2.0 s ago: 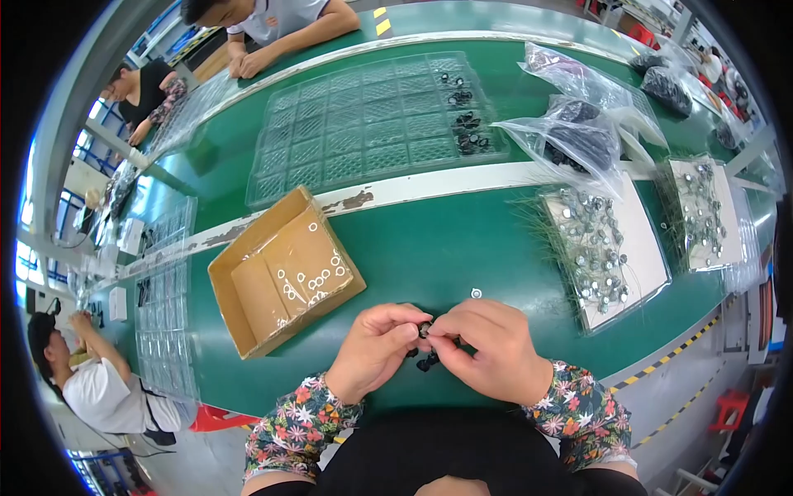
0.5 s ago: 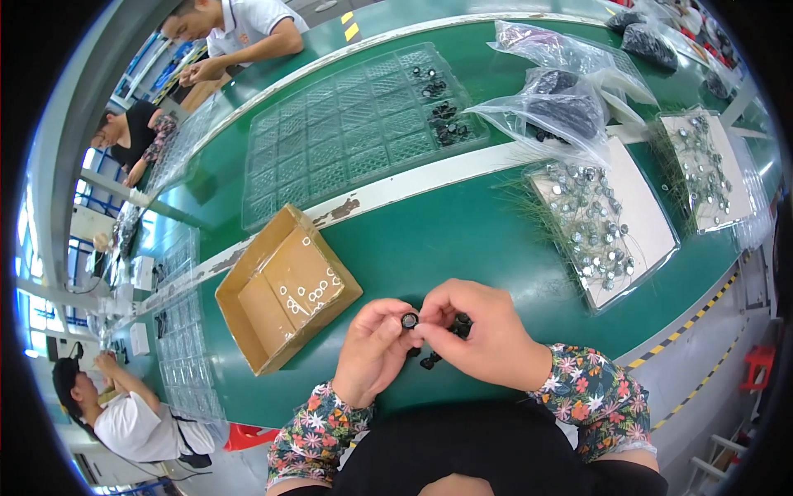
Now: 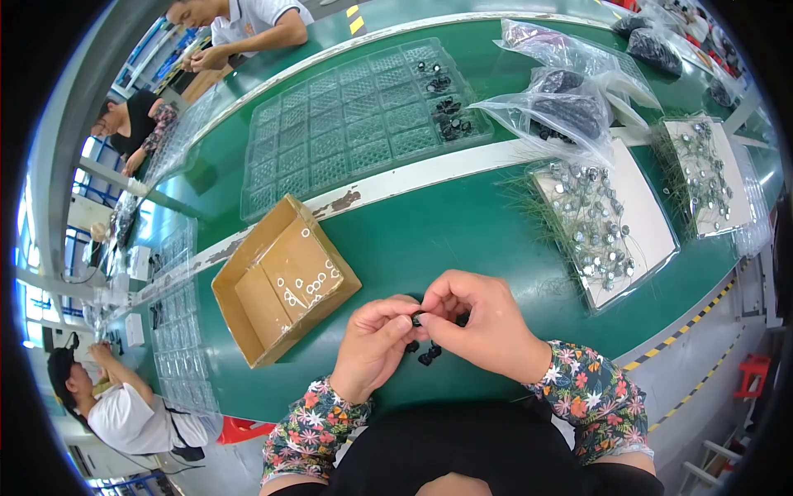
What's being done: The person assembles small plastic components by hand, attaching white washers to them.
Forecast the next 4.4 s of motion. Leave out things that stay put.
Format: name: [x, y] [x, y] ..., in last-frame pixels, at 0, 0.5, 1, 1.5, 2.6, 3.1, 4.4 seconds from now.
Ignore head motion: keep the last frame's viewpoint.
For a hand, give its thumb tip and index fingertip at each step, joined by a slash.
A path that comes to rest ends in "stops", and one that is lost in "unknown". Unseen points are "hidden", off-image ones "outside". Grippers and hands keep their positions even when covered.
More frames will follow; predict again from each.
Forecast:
right hand: [433, 316]/[440, 311] [431, 325]/[435, 320] [430, 318]/[439, 315] [432, 306]/[437, 304] [435, 300]/[441, 304] [437, 304]/[442, 305] [435, 311]/[441, 310]

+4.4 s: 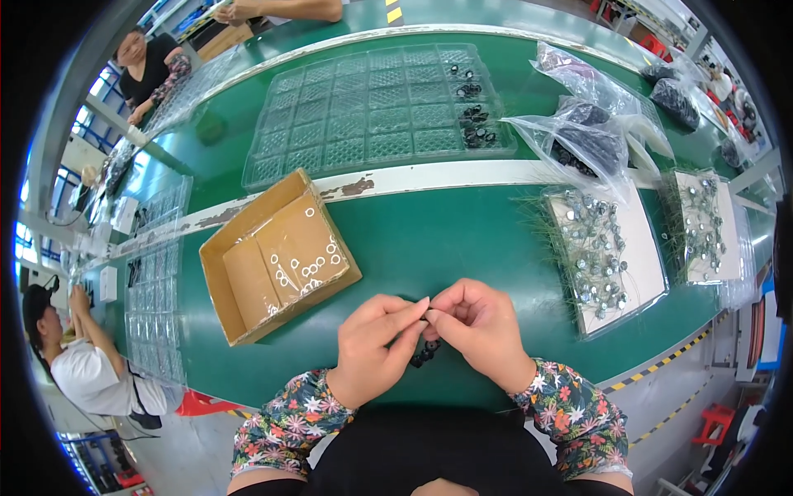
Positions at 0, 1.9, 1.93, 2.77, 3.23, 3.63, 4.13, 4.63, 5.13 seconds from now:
black round housing with silver insert and wires: [426, 317] [415, 296] [415, 296] [411, 299] [403, 303] [383, 296] [348, 195] [441, 44] [468, 71]
left hand: [423, 325]/[434, 306] [418, 312]/[420, 283] [418, 312]/[420, 282] [411, 312]/[417, 286] [412, 309]/[415, 292] [393, 301]/[397, 285] [347, 206]/[352, 183] [440, 39]/[438, 44] [462, 76]/[456, 74]
right hand: [435, 314]/[441, 314] [437, 309]/[440, 303] [438, 309]/[441, 303] [440, 313]/[447, 307] [439, 316]/[443, 310] [451, 314]/[456, 308] [478, 314]/[484, 310] [445, 350]/[450, 338] [447, 349]/[450, 335]

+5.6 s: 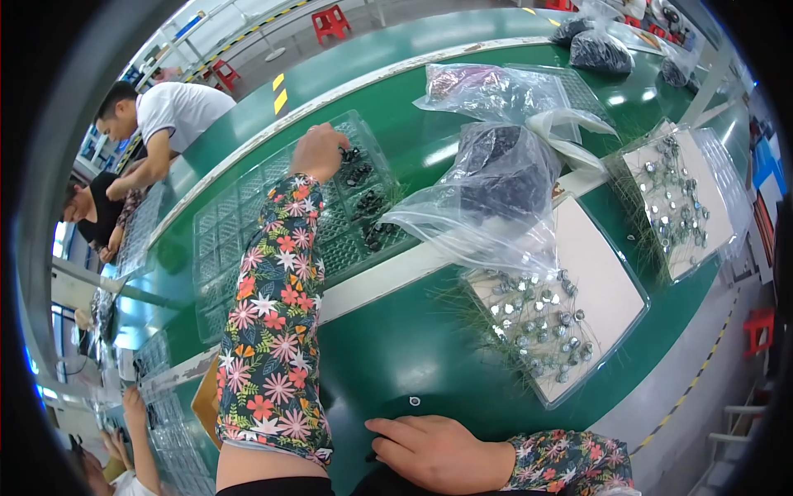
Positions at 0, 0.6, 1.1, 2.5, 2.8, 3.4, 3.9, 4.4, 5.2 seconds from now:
black round housing with silver insert and wires: [344, 149] [317, 113] [349, 156] [349, 156] [349, 156] [349, 156] [349, 156] [349, 156] hidden
black round plastic cap: hidden hidden hidden [380, 431] [378, 429] [376, 426] [371, 422] [367, 425] [571, 282]
left hand: [341, 153]/[350, 149] [325, 117]/[323, 116] [343, 140]/[343, 135] [386, 436]/[386, 424] [379, 431]/[382, 416] [376, 433]/[386, 413] [370, 428]/[377, 411] [368, 427]/[372, 414] [385, 427]/[386, 416]
right hand: [398, 463]/[396, 452] [402, 471]/[397, 460] [401, 464]/[391, 452] [430, 394]/[430, 387] [402, 434]/[388, 426] [395, 421]/[391, 415] [389, 424]/[386, 418] [387, 430]/[383, 425] [591, 289]/[584, 277]

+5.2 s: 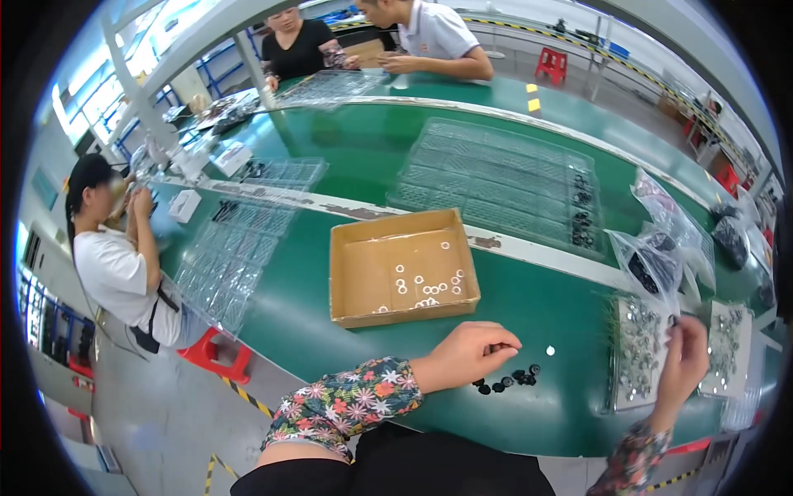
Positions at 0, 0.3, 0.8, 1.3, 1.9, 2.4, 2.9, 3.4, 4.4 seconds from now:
black round plastic cap: [674, 322] [700, 302] [695, 312] [692, 305] [688, 296] hidden hidden hidden hidden
left hand: [518, 355]/[523, 347] [500, 345]/[504, 341] [495, 347]/[500, 343] [511, 352]/[516, 346] [508, 341]/[512, 335] [513, 349]/[515, 345] [509, 344]/[512, 342] [509, 347]/[513, 344] [515, 345]/[519, 341]
right hand: [681, 332]/[682, 322] [705, 311]/[706, 310] [697, 324]/[698, 318] [703, 317]/[701, 313] [697, 297]/[696, 295] [697, 298]/[696, 295] [695, 292]/[695, 293] [695, 291]/[692, 293] [704, 280]/[703, 281]

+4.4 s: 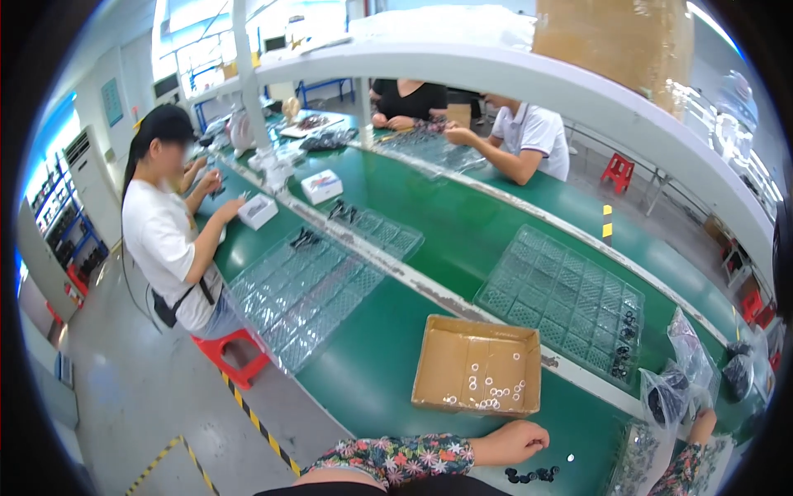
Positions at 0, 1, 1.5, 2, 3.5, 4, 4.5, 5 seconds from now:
small silver disc with white washer and wires: [570, 458] [570, 458] [570, 458] [570, 454] [552, 463] [552, 456] [552, 461] [550, 464]
left hand: [545, 446]/[549, 444] [545, 448]/[549, 446] [535, 439]/[541, 438] [530, 452]/[536, 451] [550, 463]/[559, 462] [548, 462]/[558, 452] [549, 456]/[557, 455] [547, 464]/[555, 461]
right hand: [708, 416]/[707, 417] [704, 419]/[703, 419] [659, 437]/[654, 430] [576, 461]/[583, 455] [553, 469]/[566, 461] [556, 471]/[574, 457] unknown

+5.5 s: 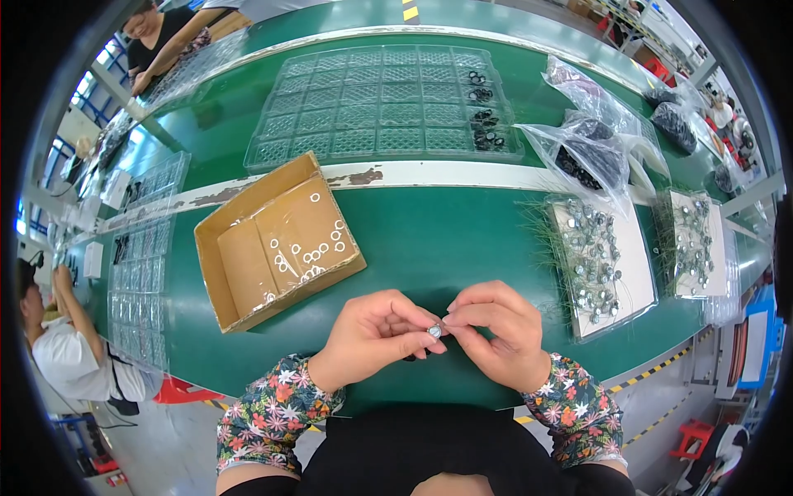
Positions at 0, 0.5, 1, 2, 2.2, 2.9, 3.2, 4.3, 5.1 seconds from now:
small silver disc with white washer and wires: [435, 331] [428, 322] [420, 320] [405, 304] [422, 324] [427, 310] [425, 308] [430, 319] [435, 327]
left hand: [432, 341]/[434, 326] [423, 328]/[436, 314] [419, 326]/[436, 307] [404, 309]/[413, 296] [422, 327]/[431, 312] [423, 319]/[428, 303] [423, 317]/[427, 299] [427, 331]/[430, 313] [433, 339]/[439, 321]
right hand: [459, 324]/[460, 318] [459, 329]/[461, 323] [457, 331]/[459, 325] [479, 367]/[480, 330] [444, 340]/[446, 318] [448, 321]/[449, 309] [448, 323]/[450, 312] [455, 333]/[451, 322] [455, 328]/[463, 327]

